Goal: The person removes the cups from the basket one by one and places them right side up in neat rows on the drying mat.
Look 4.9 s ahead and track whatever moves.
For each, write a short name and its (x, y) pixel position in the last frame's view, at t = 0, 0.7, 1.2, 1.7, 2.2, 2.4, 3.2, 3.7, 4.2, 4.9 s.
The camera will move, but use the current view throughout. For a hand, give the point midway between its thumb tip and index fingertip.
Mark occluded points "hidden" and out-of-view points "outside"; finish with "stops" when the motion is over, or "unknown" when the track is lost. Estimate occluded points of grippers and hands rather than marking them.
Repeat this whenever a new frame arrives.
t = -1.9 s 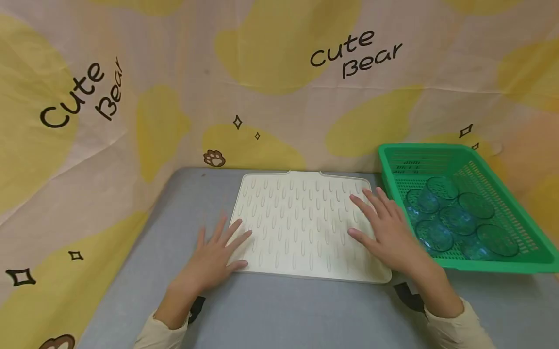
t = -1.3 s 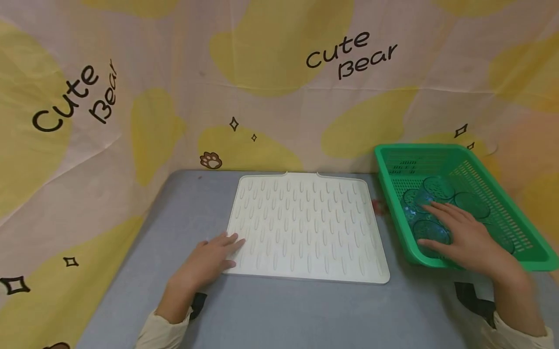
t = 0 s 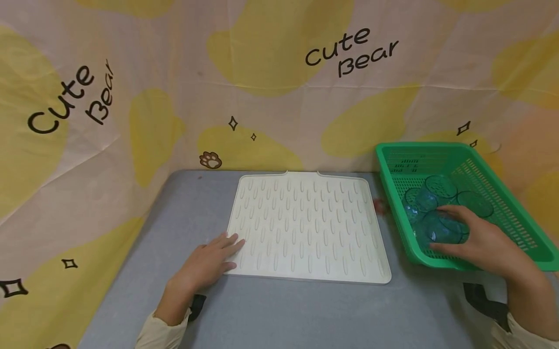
clear blue cup: (441, 228) (441, 222) (438, 215) (434, 213) (412, 200) (381, 200) (302, 202) (282, 201) (275, 200) (272, 201)
right hand: (431, 227) (431, 217) (432, 213) (428, 210) (407, 197) (377, 198) (296, 203) (276, 200) (269, 197) (266, 200)

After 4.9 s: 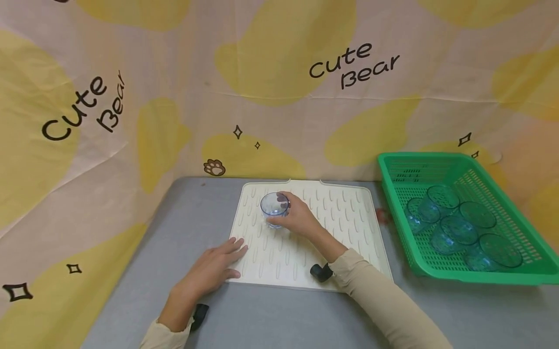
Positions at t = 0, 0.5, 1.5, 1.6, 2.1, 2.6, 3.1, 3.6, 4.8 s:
right hand: (270, 207) (270, 207) (409, 214) (423, 214) (446, 226) (457, 228) (449, 235) (450, 235) (450, 217)

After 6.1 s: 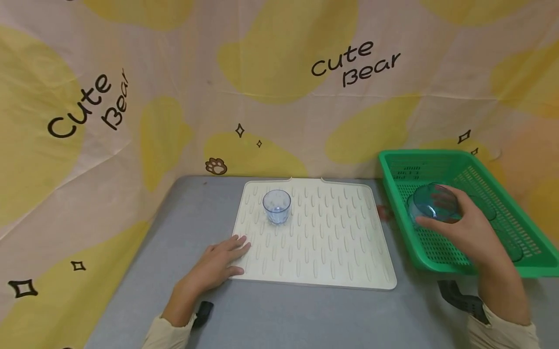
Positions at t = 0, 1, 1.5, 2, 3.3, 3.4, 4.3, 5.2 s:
clear blue cup: (433, 205) (348, 200) (317, 208) (306, 208) stops
right hand: (426, 202) (341, 199) (310, 207) (301, 206) (316, 207) (321, 208) (449, 206) (502, 221)

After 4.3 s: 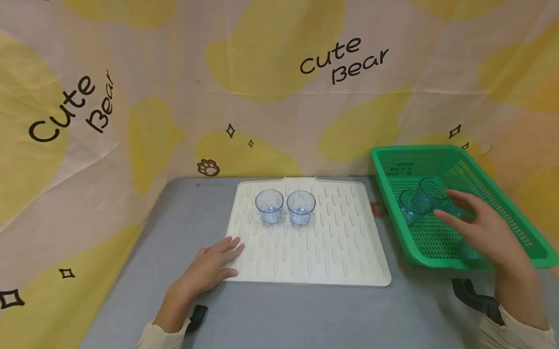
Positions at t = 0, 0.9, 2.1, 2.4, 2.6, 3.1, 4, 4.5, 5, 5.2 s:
clear blue cup: (472, 250) (472, 250) (456, 229) (453, 230) (454, 232) (450, 226) (462, 217) (455, 211) (450, 210) (446, 208)
right hand: (440, 201) (493, 215) (456, 222) (452, 227) (451, 229) (449, 224) (452, 215) (448, 213) (441, 209) (437, 208)

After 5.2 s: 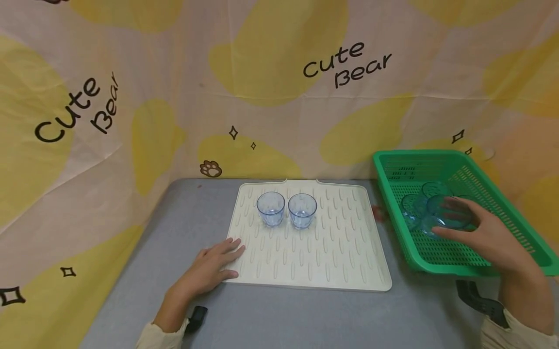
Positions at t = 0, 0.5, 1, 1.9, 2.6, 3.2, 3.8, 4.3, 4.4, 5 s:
clear blue cup: (446, 216) (436, 215) (420, 217) (365, 214) (346, 207) (335, 212) stops
right hand: (438, 214) (429, 213) (414, 213) (358, 212) (338, 205) (329, 210) (330, 209) (332, 206) (334, 203) (369, 192)

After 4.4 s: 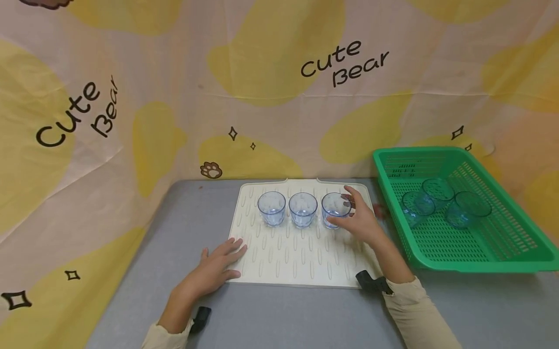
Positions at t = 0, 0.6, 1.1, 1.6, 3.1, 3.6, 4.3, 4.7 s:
clear blue cup: (418, 207) (418, 207) (418, 207) (418, 207) (415, 214) (422, 223) (427, 216) (429, 210)
right hand: (334, 201) (369, 190) (415, 204) (417, 211) (417, 216) (413, 222) (420, 214) (425, 207)

